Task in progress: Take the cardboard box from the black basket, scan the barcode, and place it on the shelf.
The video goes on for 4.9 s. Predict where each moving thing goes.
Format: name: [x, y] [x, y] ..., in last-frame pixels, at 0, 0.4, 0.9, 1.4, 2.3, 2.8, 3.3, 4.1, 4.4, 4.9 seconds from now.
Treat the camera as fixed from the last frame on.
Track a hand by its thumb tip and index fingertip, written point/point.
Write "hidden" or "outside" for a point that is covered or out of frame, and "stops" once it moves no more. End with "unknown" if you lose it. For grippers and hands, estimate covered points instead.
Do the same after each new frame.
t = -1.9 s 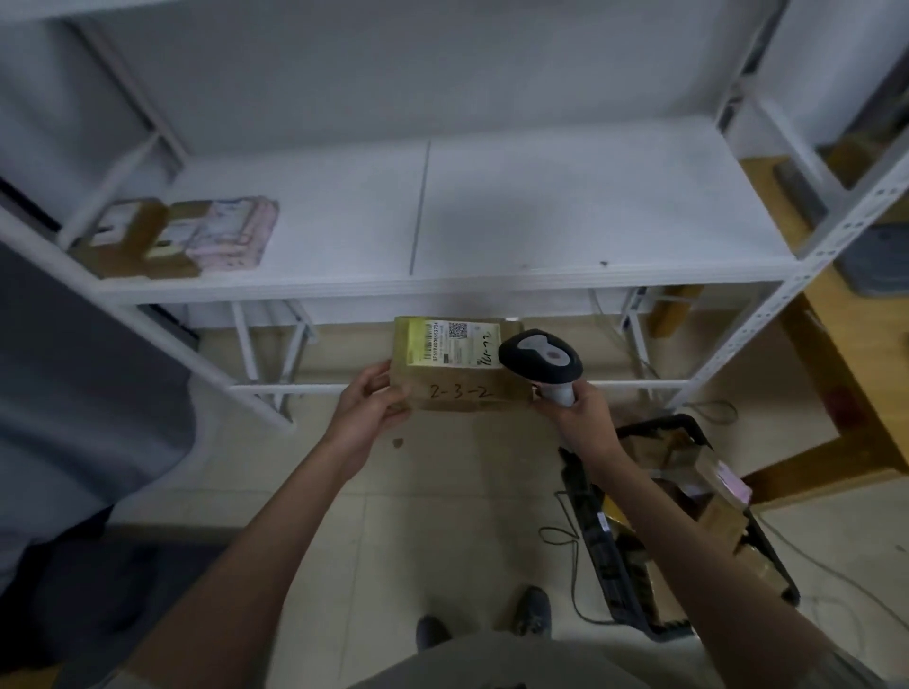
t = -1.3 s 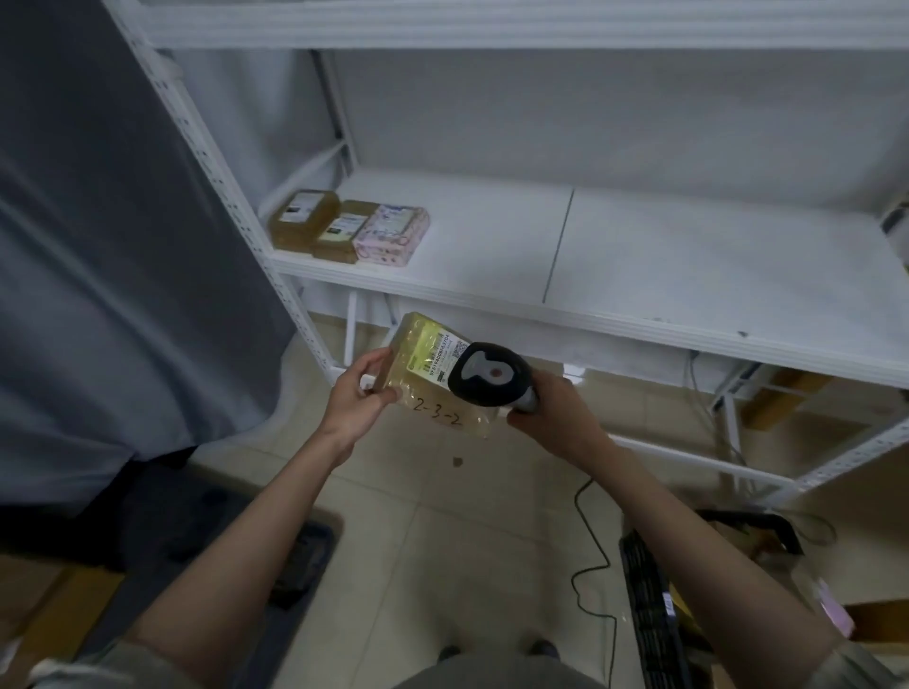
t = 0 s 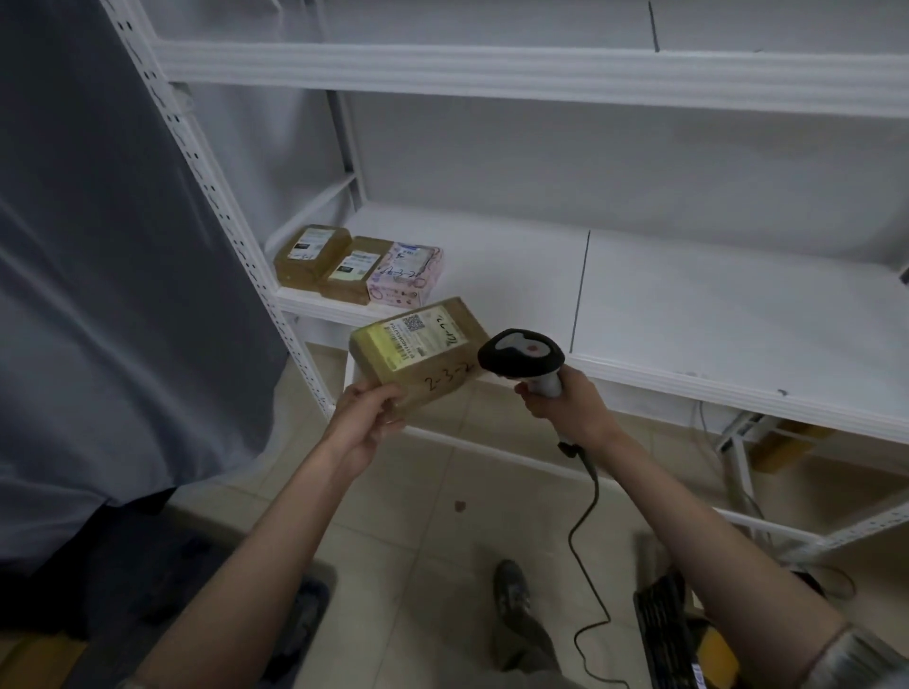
black and grey barcode scanner: [528, 362] [521, 287] [504, 273] [492, 270] [560, 363] [757, 543] outside outside outside outside
cardboard box with yellow-green label: [420, 351] [454, 287] [465, 275] [456, 274] stops
left hand: [405, 394]/[401, 386] [458, 311]/[455, 311] [472, 309]/[466, 305] [442, 282]/[420, 302] [485, 367]/[478, 367] [646, 500]/[644, 500] [875, 656]/[858, 651] outside outside outside
right hand: [527, 400]/[523, 384] [509, 308]/[508, 296] [494, 289]/[491, 279] [482, 289]/[481, 277] [541, 385]/[541, 371] [722, 563]/[727, 551] outside outside outside outside

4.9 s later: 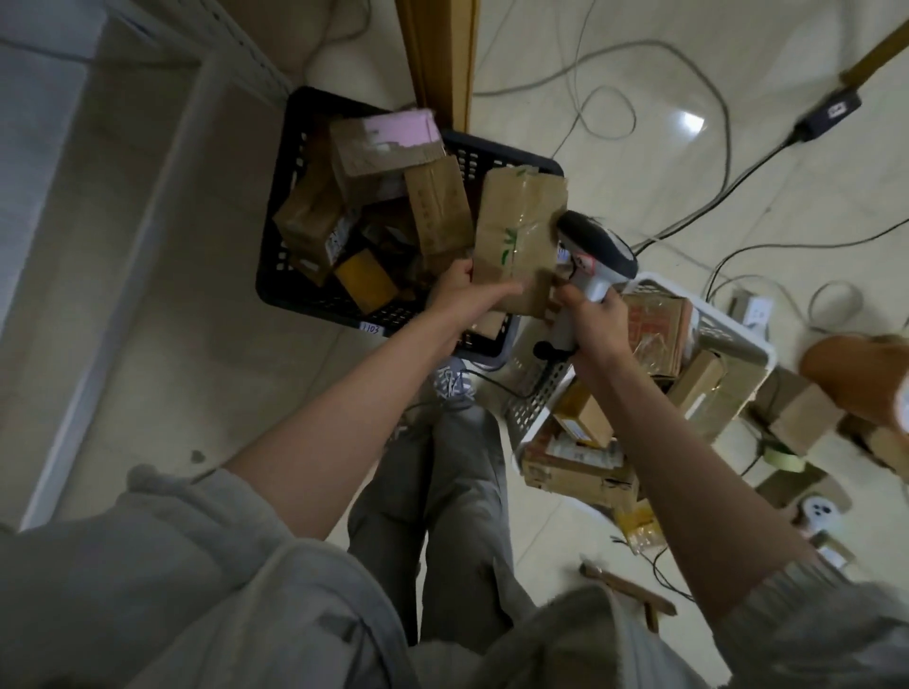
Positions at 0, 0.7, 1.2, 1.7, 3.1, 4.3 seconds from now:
black and grey barcode scanner: [592, 264] outside hidden hidden hidden outside
left hand: [522, 288]/[488, 269] [9, 635]/outside outside unknown
right hand: [556, 293]/[561, 283] outside unknown

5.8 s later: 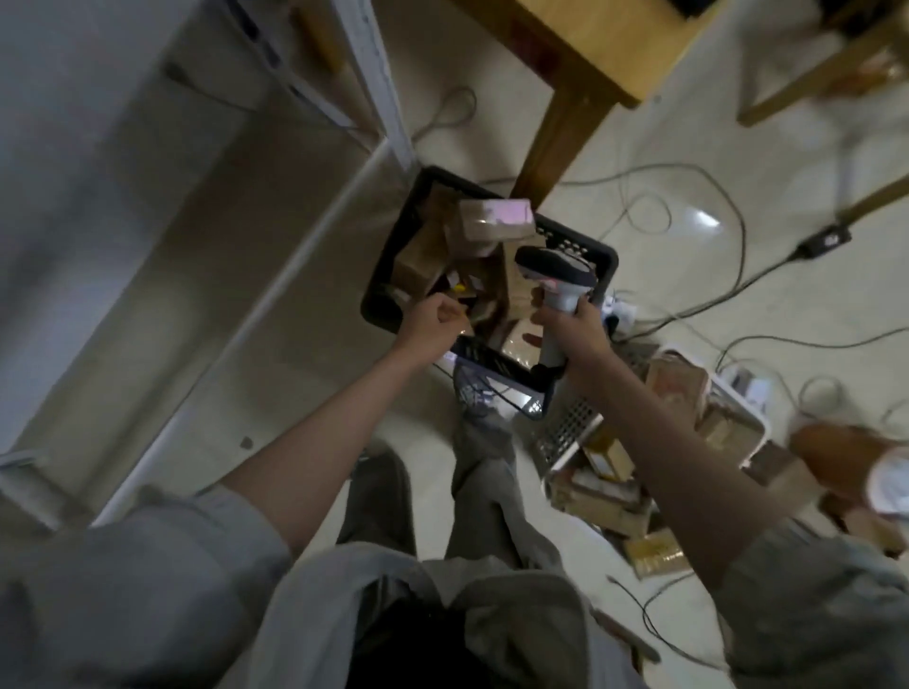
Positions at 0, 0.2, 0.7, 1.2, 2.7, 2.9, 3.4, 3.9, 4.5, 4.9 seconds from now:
black and grey barcode scanner: [558, 286] [574, 278] [558, 271] [549, 269] hidden hidden hidden hidden hidden outside
cardboard box marked 2-1-5 in blue: [520, 273] [520, 273] [527, 268] [485, 274] hidden hidden hidden hidden hidden outside
left hand: [462, 320]/[460, 317] [501, 305]/[502, 305] [526, 286]/[523, 283] [494, 304]/[469, 288] unknown
right hand: [534, 316]/[535, 298] [555, 307]/[556, 293] [540, 294]/[541, 286] [524, 295]/[527, 280] unknown

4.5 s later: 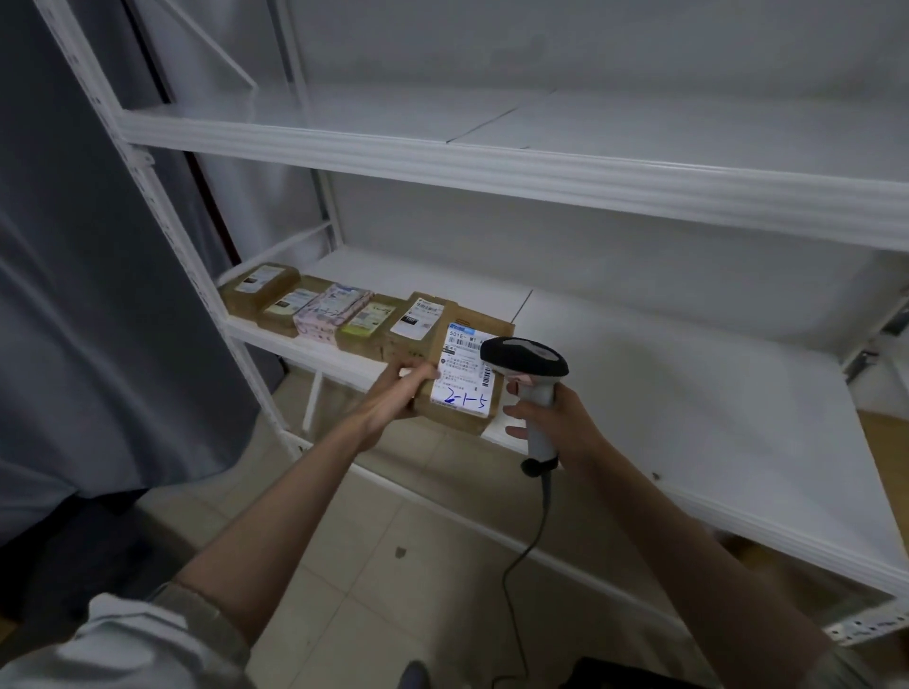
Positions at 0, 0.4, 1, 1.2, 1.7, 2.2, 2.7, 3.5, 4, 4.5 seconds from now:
black and grey barcode scanner: [530, 376] [525, 342] [499, 340] [492, 340] [506, 350] [634, 467] outside outside outside outside
cardboard box marked 2-1-5 in blue: [463, 368] [481, 351] [475, 363] [471, 365] [469, 365] [455, 349] stops
cardboard box with pink patch: hidden hidden hidden hidden hidden hidden hidden outside outside [677, 642]
left hand: [442, 373]/[432, 368] [458, 337]/[455, 337] [450, 342]/[442, 340] [448, 347]/[438, 322] [450, 352]/[446, 329] [585, 448]/[592, 440] outside/[708, 688] outside outside outside/[620, 633]
right hand: [509, 411]/[510, 387] [502, 367]/[500, 350] [481, 361]/[481, 347] [477, 361]/[475, 348] [486, 369]/[488, 359] [608, 480]/[606, 465] outside outside outside outside

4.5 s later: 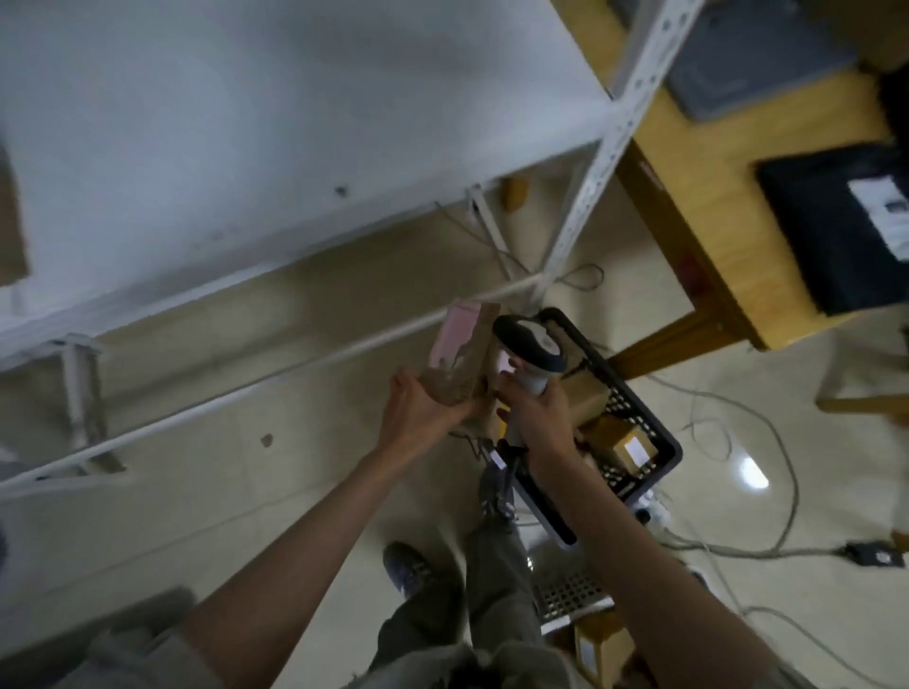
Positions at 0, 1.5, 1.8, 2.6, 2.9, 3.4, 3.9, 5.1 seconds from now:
black and grey barcode scanner: [530, 357] outside outside outside outside outside [109, 120] [56, 171]
cardboard box with pink patch: [462, 352] outside outside outside outside outside [4, 175] outside
left hand: [491, 398]/[427, 376] outside unknown
right hand: [499, 374]/[509, 362] outside outside outside outside outside [76, 143]/[76, 164] [31, 199]/[38, 203]

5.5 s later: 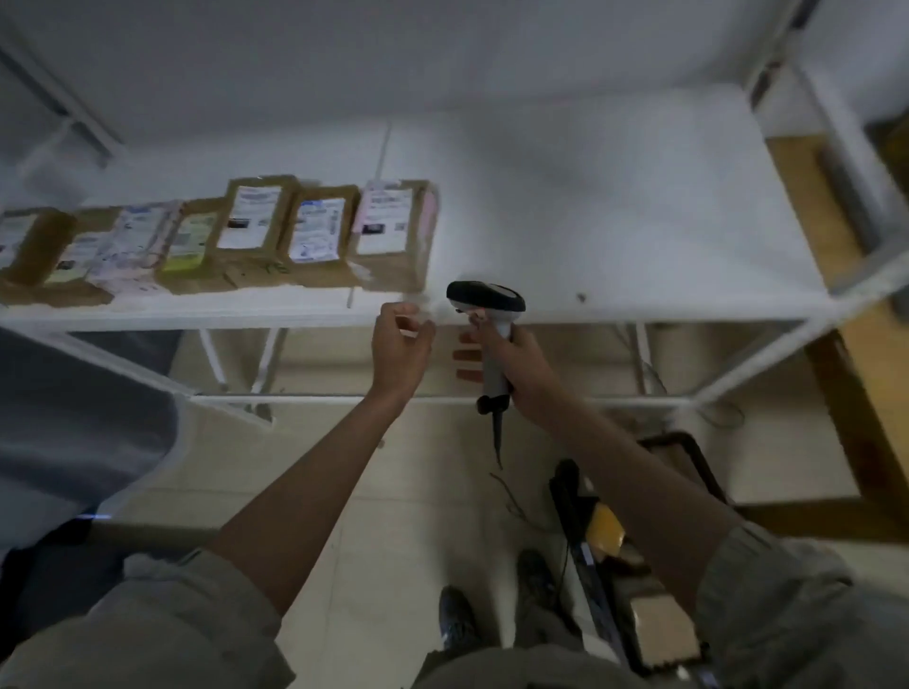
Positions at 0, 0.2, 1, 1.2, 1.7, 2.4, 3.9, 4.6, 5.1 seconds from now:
black and grey barcode scanner: [490, 320] [568, 393] [728, 632] [725, 650] [708, 628] [721, 622] [495, 287] [556, 234] [581, 233]
wide cardboard box with white label: [662, 627] [662, 627] [662, 627] [662, 627] [664, 612] [667, 588] [341, 310] [403, 316] [445, 357]
left hand: [430, 324]/[418, 313] [509, 383]/[506, 373] [651, 575]/[649, 572] [664, 597]/[664, 597] [652, 613]/[642, 581] [654, 595]/[648, 590] [290, 341]/[272, 348] [309, 343]/[321, 311] [397, 409]/[375, 376]
right hand: [474, 320]/[468, 326] [551, 396]/[544, 396] [698, 638]/[706, 630] [695, 657]/[700, 648] [689, 641]/[686, 635] [693, 631]/[705, 630] [459, 355]/[450, 319] [511, 291]/[501, 277] [536, 293]/[521, 280]

